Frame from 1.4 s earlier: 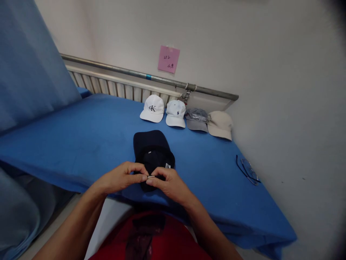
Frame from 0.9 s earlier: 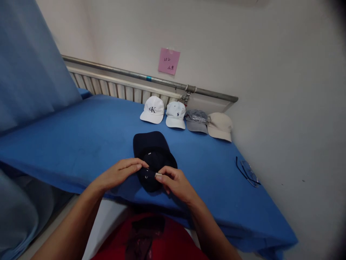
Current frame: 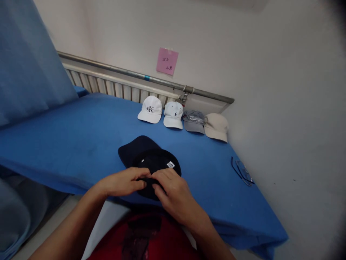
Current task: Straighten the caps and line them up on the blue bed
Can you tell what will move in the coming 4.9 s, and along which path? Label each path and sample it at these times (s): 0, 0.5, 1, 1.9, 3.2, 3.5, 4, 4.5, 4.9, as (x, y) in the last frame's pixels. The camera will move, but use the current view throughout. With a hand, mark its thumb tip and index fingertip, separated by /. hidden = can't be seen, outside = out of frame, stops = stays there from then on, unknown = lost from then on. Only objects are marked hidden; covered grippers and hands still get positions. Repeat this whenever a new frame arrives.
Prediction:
left hand: (145, 184)/(145, 185) (147, 176)/(148, 186) (146, 188)/(147, 197) (152, 187)/(148, 196) (149, 174)/(144, 174) (151, 175)/(145, 174) (153, 177)/(147, 175) stops
right hand: (157, 184)/(148, 179) (155, 185)/(151, 187) (156, 185)/(153, 186) (166, 181)/(159, 178) (160, 180)/(156, 180) (159, 180)/(155, 180) (162, 180)/(158, 185) stops

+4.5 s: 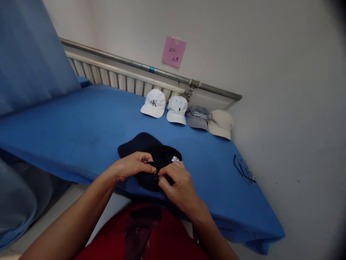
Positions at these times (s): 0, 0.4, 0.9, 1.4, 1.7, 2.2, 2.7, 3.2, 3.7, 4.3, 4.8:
dark navy baseball cap: (152, 158) (152, 158) (152, 158) (152, 158) (153, 158) (152, 158) (153, 158) (152, 158) (154, 160) (153, 160) (154, 167)
left hand: (157, 170)/(150, 168) (158, 171)/(152, 168) (159, 171)/(152, 169) (157, 168)/(150, 167) (157, 169)/(150, 168) (156, 169)/(147, 168) (154, 168)/(147, 167) (153, 167)/(147, 165) (155, 165)/(155, 166) (157, 179)/(153, 183) (156, 186)/(148, 192)
right hand: (163, 174)/(159, 179) (162, 174)/(160, 180) (161, 174)/(159, 177) (161, 176)/(159, 166) (159, 174)/(157, 166) (157, 175)/(156, 168) (160, 175)/(158, 170) (161, 175)/(157, 168) (169, 174)/(162, 171) (170, 174)/(164, 169) (174, 179)/(171, 177)

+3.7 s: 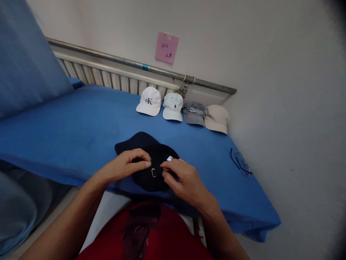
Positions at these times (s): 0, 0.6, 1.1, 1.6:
dark navy baseball cap: (149, 159) (149, 158) (148, 166) (134, 197)
left hand: (150, 164)/(151, 165) (153, 177)/(149, 182) (151, 184)/(144, 191) (101, 141)/(105, 133)
right hand: (165, 171)/(158, 169) (166, 172)/(160, 167) (169, 176)/(166, 174) (181, 189)/(173, 174)

